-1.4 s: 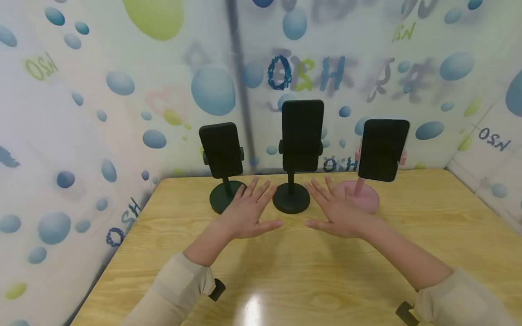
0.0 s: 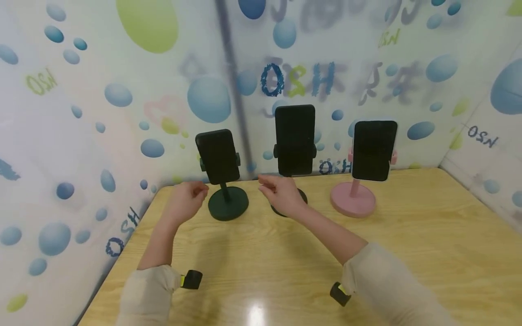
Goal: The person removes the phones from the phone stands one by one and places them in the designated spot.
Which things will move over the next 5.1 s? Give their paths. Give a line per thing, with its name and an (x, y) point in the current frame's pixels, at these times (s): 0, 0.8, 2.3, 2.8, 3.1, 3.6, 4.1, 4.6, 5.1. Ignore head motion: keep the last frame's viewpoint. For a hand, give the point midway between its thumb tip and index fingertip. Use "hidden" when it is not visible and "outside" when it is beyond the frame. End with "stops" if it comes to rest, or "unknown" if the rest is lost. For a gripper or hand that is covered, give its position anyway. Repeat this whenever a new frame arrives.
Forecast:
dark green phone stand: (226, 194) (226, 194) (226, 193) (231, 200) (236, 206) (248, 216) (271, 228) (287, 231) (289, 234)
black smartphone: (219, 157) (219, 157) (218, 158) (221, 160) (225, 163) (241, 171) (271, 188) (294, 194) (299, 197)
left hand: (204, 191) (196, 161) (197, 164) (199, 165) (203, 170) (217, 180) (246, 196) (266, 201) (271, 205)
right hand: (254, 182) (238, 159) (232, 158) (235, 161) (241, 166) (260, 175) (290, 191) (311, 200) (315, 204)

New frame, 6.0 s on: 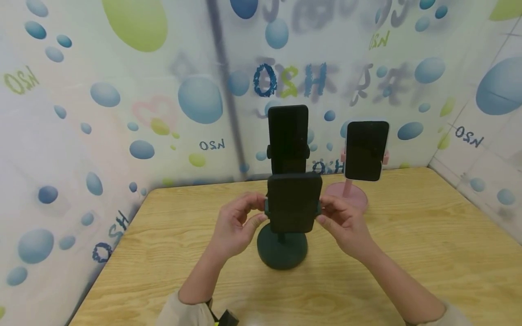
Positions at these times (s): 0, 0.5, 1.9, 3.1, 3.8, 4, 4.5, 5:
left hand: (264, 210) (264, 210) (274, 196) (278, 203) stops
right hand: (311, 210) (312, 211) (312, 194) (267, 184) (267, 184) (267, 185) (267, 185) (264, 191)

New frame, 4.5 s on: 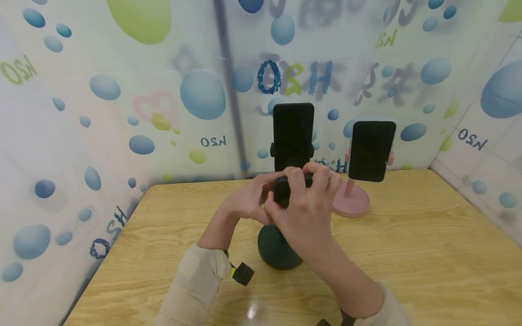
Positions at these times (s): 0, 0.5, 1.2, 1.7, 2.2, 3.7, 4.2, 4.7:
dark green phone stand: (280, 239) (277, 239) (280, 239) (280, 239) (283, 238) (278, 244) (265, 224) (240, 205)
black smartphone: (294, 201) (290, 202) (291, 203) (290, 203) (293, 202) (289, 212) (306, 220) (338, 245)
left hand: (284, 203) (285, 202) (289, 201) (289, 199) (289, 203) (290, 203) (265, 186) (233, 170)
right hand: (273, 184) (270, 190) (271, 193) (269, 196) (272, 195) (269, 206) (286, 209) (316, 214)

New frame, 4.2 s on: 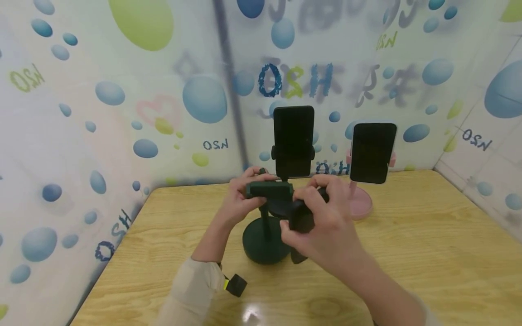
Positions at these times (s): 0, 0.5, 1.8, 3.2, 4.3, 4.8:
dark green phone stand: (266, 226) (240, 207) (219, 197) (217, 196) (223, 193) (223, 193)
black smartphone: (305, 222) (338, 247) (359, 289) (362, 293) (364, 292) (365, 289)
left hand: (265, 188) (234, 172) (210, 164) (213, 165) (211, 152) (227, 140)
right hand: (285, 212) (316, 217) (333, 261) (338, 268) (335, 258) (322, 207)

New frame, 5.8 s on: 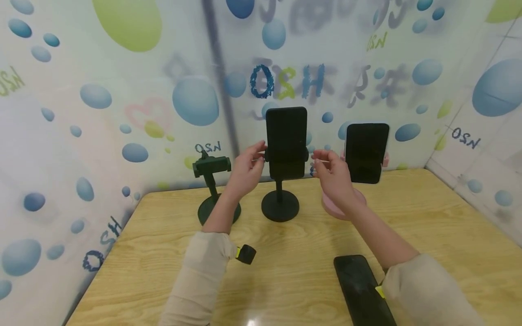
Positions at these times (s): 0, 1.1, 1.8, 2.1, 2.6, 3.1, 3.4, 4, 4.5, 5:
black phone stand: (279, 191) (279, 190) (279, 191) (279, 193) (277, 196) (278, 209) (284, 218) (291, 234) (290, 241) (289, 241)
large black smartphone: (286, 143) (287, 144) (285, 144) (284, 145) (284, 146) (287, 158) (290, 168) (299, 184) (303, 190) (306, 190)
left hand: (259, 149) (263, 151) (262, 152) (261, 152) (259, 154) (259, 170) (262, 182) (268, 197) (270, 202) (273, 202)
right hand: (310, 157) (302, 151) (301, 152) (300, 153) (302, 156) (307, 171) (311, 180) (320, 196) (322, 204) (324, 203)

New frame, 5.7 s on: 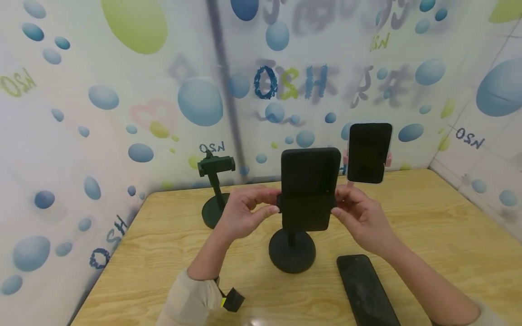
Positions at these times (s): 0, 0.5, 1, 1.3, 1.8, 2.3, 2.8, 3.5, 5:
large black smartphone: (309, 189) (309, 189) (309, 188) (308, 188) (307, 188) (306, 189) (307, 188) (307, 188) (296, 197)
left hand: (276, 202) (276, 203) (276, 201) (276, 200) (283, 186) (291, 195) (288, 204) stops
right hand: (326, 202) (326, 203) (325, 201) (326, 201) (323, 161) (275, 160) (275, 159) (281, 157) (273, 172)

